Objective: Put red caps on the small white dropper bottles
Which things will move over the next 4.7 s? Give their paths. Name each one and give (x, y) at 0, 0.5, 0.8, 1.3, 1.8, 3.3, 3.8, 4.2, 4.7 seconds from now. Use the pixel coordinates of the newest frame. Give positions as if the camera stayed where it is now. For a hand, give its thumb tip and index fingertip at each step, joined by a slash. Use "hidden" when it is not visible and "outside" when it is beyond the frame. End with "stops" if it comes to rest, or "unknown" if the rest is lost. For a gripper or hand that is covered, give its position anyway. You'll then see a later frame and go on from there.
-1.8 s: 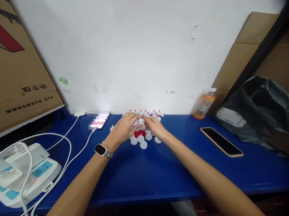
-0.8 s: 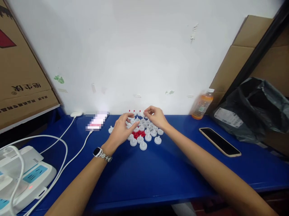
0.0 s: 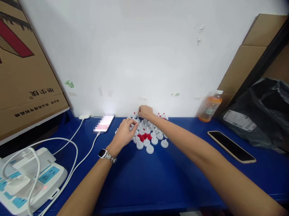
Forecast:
white dropper nozzle: (139, 115) (150, 123) (150, 125) (128, 115) (140, 124) hidden hidden hidden hidden
white dropper nozzle: (135, 116) (135, 116) (135, 116) (135, 116) (135, 116) (146, 126) (138, 121) (143, 128) hidden
left hand: (138, 124)/(138, 126) (149, 127)/(147, 124) (150, 129)/(148, 122) (132, 119)/(130, 112) (144, 129)/(141, 120) (149, 130)/(148, 124) (140, 124)/(139, 118) (147, 130)/(146, 124) (145, 128)/(143, 129)
right hand: (140, 112)/(140, 112) (151, 124)/(151, 127) (151, 122)/(154, 129) (155, 120)/(159, 128) (143, 118)/(143, 120) (150, 123)/(152, 129) (153, 123)/(156, 129) (148, 126)/(148, 126) (150, 123)/(151, 124)

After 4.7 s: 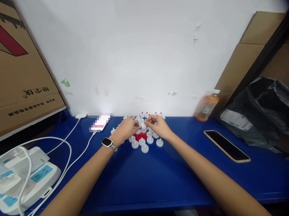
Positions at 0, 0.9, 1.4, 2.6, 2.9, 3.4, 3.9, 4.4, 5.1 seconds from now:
white dropper nozzle: (142, 115) (136, 114) (136, 122) (134, 127) hidden hidden hidden hidden hidden
white dropper nozzle: (147, 115) (147, 115) (147, 115) (147, 115) (147, 115) (139, 114) (143, 129) (138, 134) hidden
left hand: (140, 127)/(138, 128) (130, 123)/(130, 125) (133, 125)/(134, 125) (137, 128)/(136, 128) (138, 128)/(138, 129) (138, 127)/(138, 125) (144, 129)/(143, 123) (143, 129)/(144, 122) (142, 131)/(145, 123)
right hand: (145, 122)/(146, 123) (137, 110)/(136, 111) (139, 121)/(139, 121) (140, 128)/(141, 129) (145, 116)/(146, 118) (143, 112)/(143, 111) (142, 123)/(145, 130) (142, 119)/(147, 127) (145, 124)/(155, 128)

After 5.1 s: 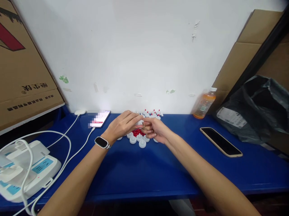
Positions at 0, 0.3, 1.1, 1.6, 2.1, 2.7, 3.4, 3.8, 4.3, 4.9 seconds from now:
white dropper nozzle: (140, 122) (132, 116) (129, 123) hidden hidden hidden hidden hidden hidden hidden
white dropper nozzle: (145, 113) (145, 113) (145, 113) (145, 113) (152, 114) (141, 121) (135, 122) (128, 123) hidden hidden
left hand: (140, 126)/(142, 119) (133, 119)/(134, 112) (132, 123)/(131, 123) (135, 123)/(135, 124) (143, 119)/(144, 116) (144, 126)/(147, 118) (140, 128)/(139, 115) (132, 124)/(132, 123) (130, 120)/(129, 119) (146, 118)/(147, 119)
right hand: (142, 120)/(152, 124) (147, 120)/(150, 127) (136, 121)/(137, 122) (145, 113)/(146, 113) (152, 111)/(151, 112) (143, 116)/(146, 125) (138, 121)/(139, 123) (136, 119)/(137, 120) (133, 122)/(131, 119) (157, 114)/(157, 115)

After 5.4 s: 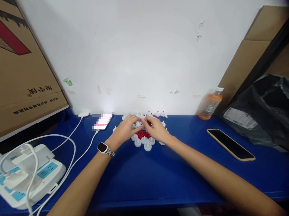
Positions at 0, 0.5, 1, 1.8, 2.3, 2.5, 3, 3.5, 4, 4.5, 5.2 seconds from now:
white dropper nozzle: (139, 123) (130, 121) (133, 126) hidden hidden hidden hidden hidden hidden hidden hidden
white dropper nozzle: hidden hidden hidden hidden hidden (153, 116) (144, 123) (145, 122) (143, 124) (133, 113) (147, 123)
left hand: (144, 127)/(142, 124) (135, 124)/(134, 118) (138, 131)/(135, 118) (136, 122)/(138, 121) (144, 121)/(145, 122) (144, 122)/(145, 122) (148, 127)/(148, 120) (148, 126)/(148, 119) (146, 122)/(145, 128) (136, 118)/(136, 110) (151, 126)/(149, 121)
right hand: (142, 122)/(147, 127) (147, 123)/(154, 129) (135, 122)/(136, 124) (150, 115)/(149, 116) (154, 117)/(153, 116) (154, 115)/(153, 115) (148, 120)/(151, 126) (148, 118)/(152, 125) (148, 120)/(148, 129) (148, 119)/(154, 128) (158, 114)/(158, 114)

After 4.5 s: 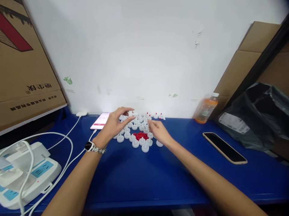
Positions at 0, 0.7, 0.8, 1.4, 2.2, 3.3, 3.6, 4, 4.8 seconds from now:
white dropper nozzle: (131, 113) (145, 123) hidden hidden hidden hidden hidden hidden hidden
white dropper nozzle: hidden hidden hidden (149, 116) (145, 123) (141, 124) hidden hidden hidden
left hand: (134, 118)/(134, 110) (149, 127)/(147, 121) (149, 127)/(148, 124) (146, 122)/(145, 124) (146, 127)/(148, 120) (145, 127)/(145, 124) (144, 126)/(144, 123) (143, 127)/(143, 127) (142, 127)/(142, 127)
right hand: (146, 119)/(151, 128) (156, 115)/(156, 115) (157, 116)/(157, 116) (149, 114)/(150, 114) (150, 118)/(154, 127) (148, 115)/(148, 116) (149, 114)/(147, 114) (150, 117)/(148, 116) (146, 125)/(147, 125)

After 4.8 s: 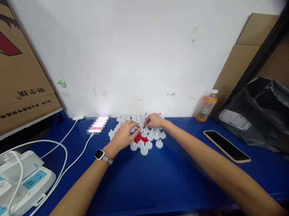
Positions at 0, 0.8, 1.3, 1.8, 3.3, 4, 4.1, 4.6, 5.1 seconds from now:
white dropper nozzle: hidden (147, 116) (137, 123) (122, 116) (140, 130) hidden hidden hidden hidden
white dropper nozzle: hidden hidden (155, 117) (155, 117) hidden (155, 114) (153, 114) (147, 126) (145, 125)
left hand: (140, 129)/(141, 129) (140, 129)/(141, 130) (142, 128)/(140, 119) (131, 121)/(130, 115) (143, 132)/(144, 131) (149, 124)/(149, 124) (147, 126)/(147, 122) (148, 130)/(149, 123) (146, 127)/(144, 126)
right hand: (145, 127)/(146, 127) (147, 113)/(147, 113) (141, 119)/(142, 122) unknown

